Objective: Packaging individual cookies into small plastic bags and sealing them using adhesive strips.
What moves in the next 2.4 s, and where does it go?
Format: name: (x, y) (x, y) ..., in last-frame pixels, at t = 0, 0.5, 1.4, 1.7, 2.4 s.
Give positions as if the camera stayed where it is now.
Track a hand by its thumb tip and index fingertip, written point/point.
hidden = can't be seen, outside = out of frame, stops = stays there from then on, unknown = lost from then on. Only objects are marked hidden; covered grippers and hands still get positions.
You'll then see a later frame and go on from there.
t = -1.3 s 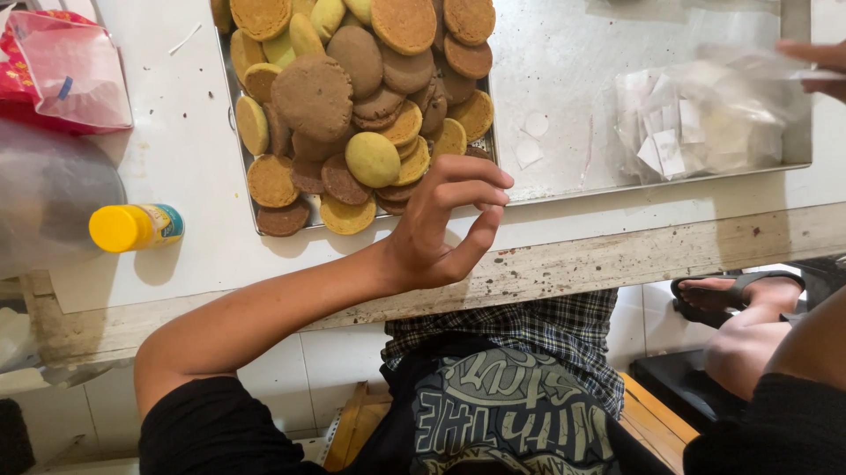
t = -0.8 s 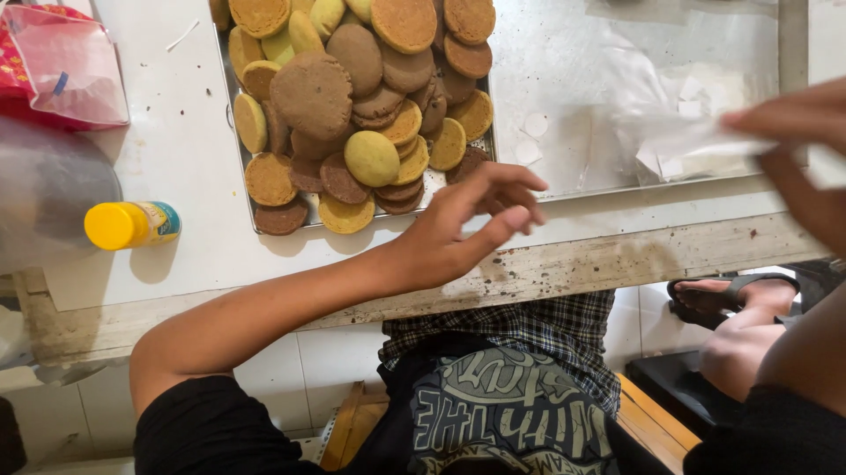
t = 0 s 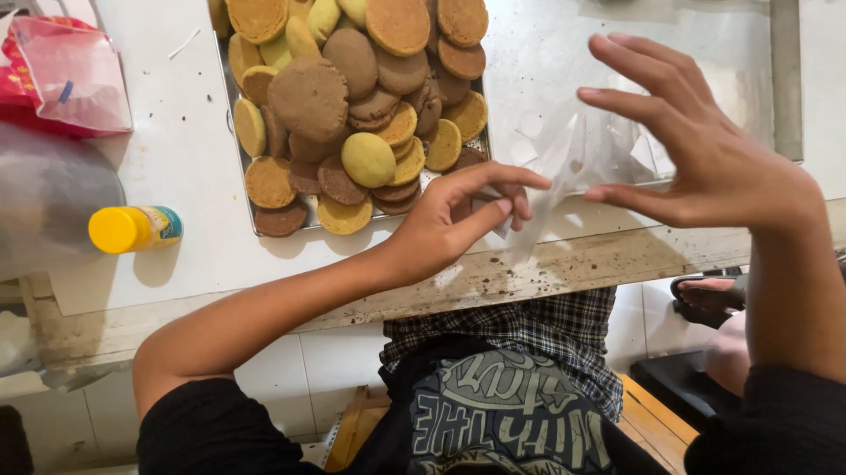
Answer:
small clear plastic bag: (553, 182) (560, 192) (532, 187) (520, 186) (509, 187)
left hand: (514, 203)/(545, 185) (509, 195)/(529, 140) (509, 188)/(505, 167) (506, 188)/(500, 167) (510, 191)/(510, 159)
right hand: (592, 205)/(576, 102) (646, 186)/(634, 178) (576, 186)/(572, 128) (544, 178)/(546, 159) (506, 188)/(519, 135)

